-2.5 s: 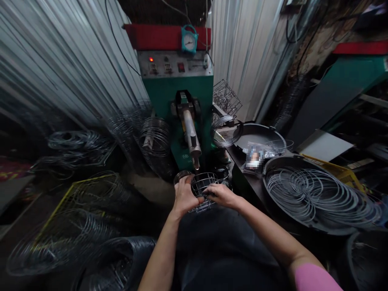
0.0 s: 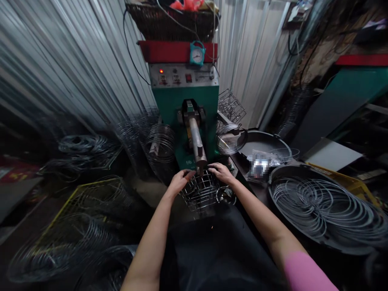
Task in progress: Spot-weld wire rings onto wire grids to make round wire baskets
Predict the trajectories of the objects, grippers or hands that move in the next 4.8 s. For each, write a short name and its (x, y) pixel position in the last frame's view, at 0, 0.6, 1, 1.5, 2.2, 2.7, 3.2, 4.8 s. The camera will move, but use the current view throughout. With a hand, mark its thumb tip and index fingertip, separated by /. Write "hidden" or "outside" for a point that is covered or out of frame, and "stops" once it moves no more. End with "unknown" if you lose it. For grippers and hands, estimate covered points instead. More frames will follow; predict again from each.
round wire grid basket form: (199, 187) (198, 179) (201, 186) (205, 196) (198, 218) (208, 251) (213, 247) (212, 242)
welded wire ring frame: (201, 199) (199, 194) (200, 211) (94, 286) hidden hidden hidden hidden
left hand: (195, 174)/(193, 175) (182, 176)/(185, 175) (191, 209)/(193, 209) (61, 285)/(77, 274) (145, 266)/(141, 248) (201, 237)/(198, 223) (203, 241)/(201, 223) (179, 171)/(172, 163)
right hand: (209, 169)/(207, 169) (204, 163)/(206, 167) (208, 174)/(210, 175) (202, 191)/(205, 189) (221, 215)/(220, 214) (280, 205)/(280, 199) unknown

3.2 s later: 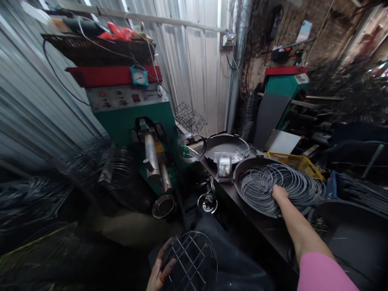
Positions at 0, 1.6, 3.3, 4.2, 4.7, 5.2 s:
wire ring: hidden hidden (192, 156) (226, 205) (185, 268) (187, 267)
wire ring: hidden (121, 183) hidden (155, 281) hidden hidden
left hand: (171, 258)/(172, 239) (144, 191)/(135, 185) outside/(155, 257) outside/(159, 257) outside/(160, 256) (158, 268)/(159, 257)

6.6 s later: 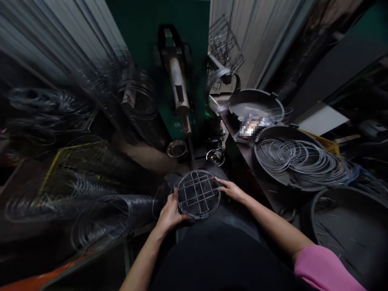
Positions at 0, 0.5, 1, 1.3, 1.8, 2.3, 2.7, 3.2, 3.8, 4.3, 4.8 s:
wire ring: (169, 203) hidden hidden hidden (171, 199) (173, 200) (146, 173) (195, 166) (196, 180) (199, 188) (199, 189)
left hand: (192, 214)/(177, 185) (175, 195)/(172, 185) (182, 191)/(179, 182) (181, 192)/(179, 183) (185, 210)/(181, 185) (189, 209)/(179, 183) (133, 176)/(130, 175) (174, 173)/(175, 183) (179, 181)/(176, 174) (180, 189)/(180, 181) (180, 190)/(181, 182)
right hand: (217, 188)/(214, 177) (219, 182)/(215, 177) (219, 180)/(214, 174) (217, 180)/(212, 175) (217, 183)/(213, 176) (217, 184)/(213, 176) (222, 174)/(217, 169) (215, 178)/(210, 170) (213, 170)/(210, 162) (214, 176)/(210, 170) (213, 176)/(209, 170)

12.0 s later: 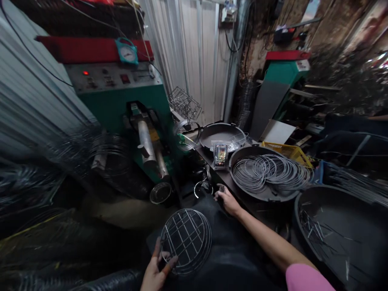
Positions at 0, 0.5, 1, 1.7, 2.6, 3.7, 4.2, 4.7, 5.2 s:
round wire grid basket form: (186, 240) (186, 236) (184, 238) (182, 241) (170, 203) (176, 206) (175, 209) (171, 201) (166, 194)
bunch of short wire rods: (219, 192) (212, 198) (209, 202) (210, 208) (203, 198) (184, 205) (183, 211) (178, 203) (174, 193)
left hand: (174, 255)/(161, 237) (163, 244)/(152, 233) (178, 207)/(177, 213) (171, 224)/(175, 218) (166, 219)/(159, 199) (174, 215)/(168, 199) (174, 215)/(166, 199) (170, 209)/(162, 193) (165, 201)/(157, 186)
right hand: (218, 192)/(218, 187) (210, 197)/(209, 196) (207, 195)/(208, 196) (206, 210)/(204, 208) (199, 208)/(197, 200) (182, 208)/(174, 209) (181, 216)/(173, 212) (176, 205)/(172, 206) (170, 197)/(167, 198)

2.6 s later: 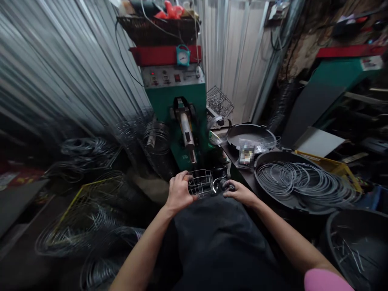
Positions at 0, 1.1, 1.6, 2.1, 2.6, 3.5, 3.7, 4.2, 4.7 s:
round wire grid basket form: (200, 184) (203, 189) (202, 191) (200, 183) (196, 177) (192, 170) (192, 169) stops
bunch of short wire rods: (228, 188) (210, 190) (209, 194) (206, 187) (202, 179) (200, 167) (202, 164) (213, 168) (223, 186)
left hand: (196, 196)/(192, 179) (201, 195)/(197, 181) (201, 195)/(196, 181) (199, 190)/(194, 175) (194, 183)/(189, 169) (192, 171)/(186, 161) (192, 170)/(186, 160) (191, 166)/(185, 157) (189, 168)/(182, 156)
right hand: (224, 195)/(222, 188) (208, 192)/(201, 191) (207, 198)/(201, 193) (203, 188)/(200, 188) (199, 181)/(196, 181) (197, 169)/(195, 166) (200, 166)/(198, 165) (210, 164)/(210, 162) (225, 182)/(225, 182)

